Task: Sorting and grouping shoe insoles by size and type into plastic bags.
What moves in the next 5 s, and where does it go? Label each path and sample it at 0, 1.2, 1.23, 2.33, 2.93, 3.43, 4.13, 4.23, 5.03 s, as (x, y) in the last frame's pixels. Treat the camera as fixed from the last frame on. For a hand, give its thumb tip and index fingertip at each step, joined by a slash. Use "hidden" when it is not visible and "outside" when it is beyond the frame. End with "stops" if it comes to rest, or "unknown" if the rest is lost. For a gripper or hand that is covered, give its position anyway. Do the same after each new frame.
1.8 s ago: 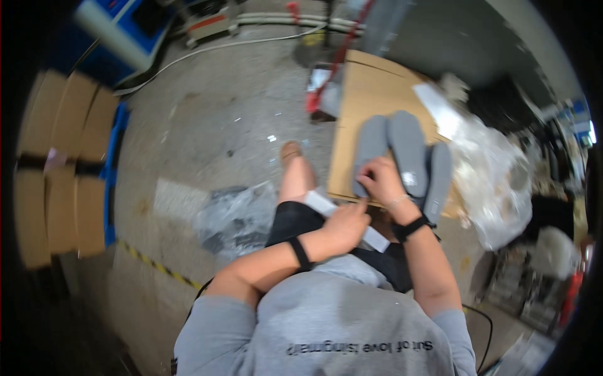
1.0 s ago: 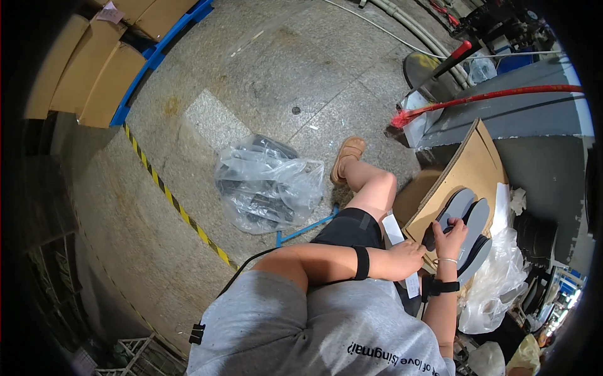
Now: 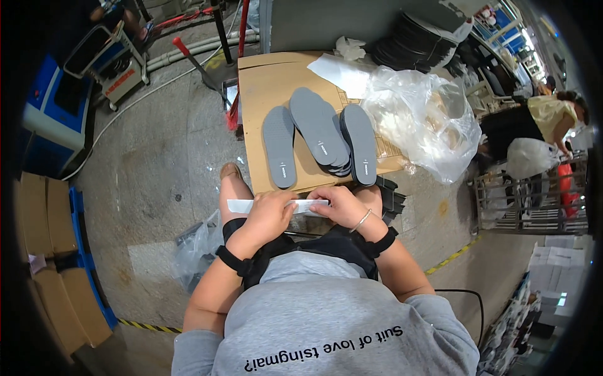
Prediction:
gray insole: (279, 146) (279, 146) (279, 146) (279, 146) (272, 137) (315, 122) stops
translucent label sheet: (280, 206) (275, 213) (275, 213) (271, 215) (273, 217) (263, 206) (263, 209) stops
left hand: (293, 203)/(291, 205) (288, 202)/(285, 204) (288, 204)/(285, 205) (292, 217)/(289, 215) (286, 219)/(286, 218) (281, 198)/(279, 197) (285, 197)/(281, 199) (284, 197)/(280, 199) (278, 197)/(276, 199)
right hand: (313, 210)/(312, 201) (307, 184)/(308, 181) (307, 179)/(308, 176) (280, 177)/(283, 172) (273, 166)/(278, 150) (299, 199)/(299, 186) (306, 201)/(300, 192) (306, 202)/(300, 193) (295, 202)/(294, 194)

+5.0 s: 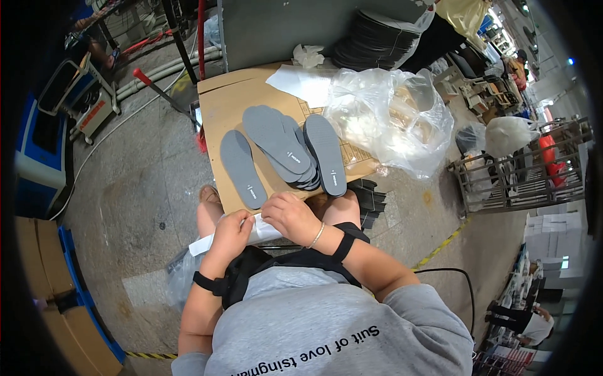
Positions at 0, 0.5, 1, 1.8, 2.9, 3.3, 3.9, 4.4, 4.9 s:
gray insole: (242, 168) (242, 168) (242, 168) (241, 165) (281, 132) stops
translucent label sheet: (240, 235) (244, 232) (242, 230) (236, 231) (206, 217) (216, 197) (230, 195) (233, 191) (191, 181)
white paper sheet: hidden hidden hidden hidden hidden (257, 225) (227, 203) (223, 199) (191, 194)
left hand: (251, 219)/(250, 221) (269, 236)/(266, 235) (267, 237)/(264, 235) (260, 231)/(257, 229) (145, 209)/(148, 202) (164, 210)/(163, 200) (243, 233)/(251, 212) (226, 232)/(226, 209) (191, 206)/(173, 197)
right hand: (268, 222)/(265, 215) (253, 190)/(256, 186) (251, 192)/(253, 190) (246, 192)/(246, 174) (265, 211)/(260, 204) (274, 189)/(267, 191) (273, 187)/(260, 181) (265, 181)/(256, 177) (212, 208)/(207, 196)

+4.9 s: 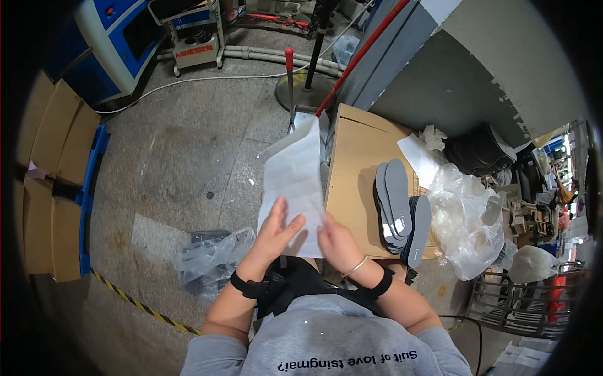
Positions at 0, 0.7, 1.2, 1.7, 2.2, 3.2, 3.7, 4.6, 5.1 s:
loose stack of gray insoles: (393, 207) (393, 207) (393, 207) (393, 207) (393, 207) (390, 205) (393, 199) (372, 214) (365, 225)
neat stack of gray insoles: (417, 230) (417, 230) (417, 230) (417, 230) (417, 230) (417, 221) (402, 227) (425, 224) (429, 215)
translucent label sheet: (294, 188) (293, 147) (317, 145) (329, 129) (315, 139) hidden hidden hidden hidden
white paper sheet: (294, 202) (291, 159) (315, 151) (328, 132) (313, 144) hidden hidden hidden hidden
left hand: (297, 217)/(275, 194) (298, 160)/(302, 138) (317, 158)/(322, 143) (342, 134)/(335, 128) (276, 201)/(267, 199) (385, 203)/(374, 205) (389, 201)/(386, 200) (350, 219)/(363, 190) (342, 223)/(359, 208)
right hand: (319, 230)/(316, 216) (373, 230)/(377, 212) (366, 246)/(369, 224) (372, 243)/(372, 229) (370, 238)/(369, 226) (403, 222)/(419, 214) (389, 228)/(406, 229) (408, 233)/(427, 225) (413, 224)/(428, 208)

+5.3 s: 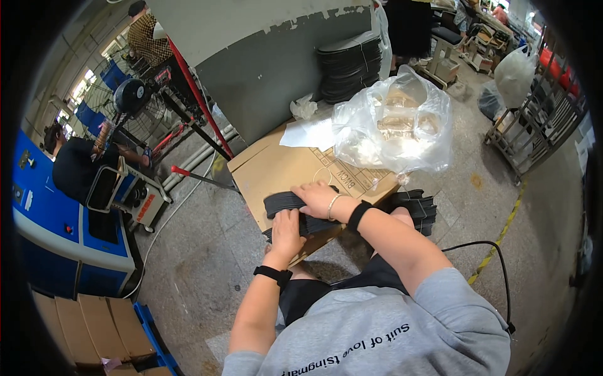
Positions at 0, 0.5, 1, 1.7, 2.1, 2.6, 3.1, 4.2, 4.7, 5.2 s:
loose stack of gray insoles: (303, 227) (304, 215) (264, 206) (308, 230) (298, 223) (388, 193) (413, 108) (420, 196) (407, 197) (470, 172)
large clear plastic bag: (393, 125) (393, 125) (393, 125) (393, 125) (393, 125) (393, 125) (393, 125) (432, 100) (421, 107) (476, 123)
thin rubber band: (321, 177) (321, 177) (322, 177) (327, 169) (303, 227) (384, 193) (414, 99) hidden hidden hidden
left hand: (302, 238)/(297, 215) (302, 237)/(298, 190) (260, 222)/(264, 204) (301, 243)/(311, 220) (296, 221)/(301, 218) (355, 205)/(347, 184) (373, 121)/(351, 97) outside (231, 24)/(246, 14) (346, 9)/(357, 8)
right hand: (305, 203)/(298, 187) (326, 185)/(324, 182) (325, 189)/(323, 186) (325, 173)/(323, 165) (330, 235)/(318, 226) (394, 212)/(379, 189) (419, 111)/(417, 115) (551, 62)/(545, 55) (539, 94)/(539, 96) (560, 129)/(559, 120)

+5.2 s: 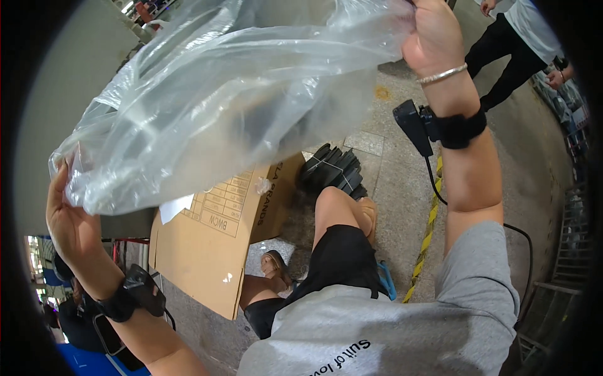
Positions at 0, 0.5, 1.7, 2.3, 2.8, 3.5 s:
loose stack of gray insoles: (270, 187) (325, 114) (451, 120) (420, 75) (431, 162) (382, 217)
large clear plastic bag: (236, 108) (336, 112) (470, 115) (416, 75) (421, 165) (391, 217)
left hand: (62, 174)/(67, 156) (208, 142)/(215, 123) (431, 103)/(430, 107) (406, 87)/(408, 93) (440, 212)/(435, 208) (421, 250)/(421, 247)
right hand: outside (429, 104)/(422, 92) (504, 123)/(497, 117) (449, 74)/(442, 79) (428, 127)/(427, 132) (377, 173)/(362, 166)

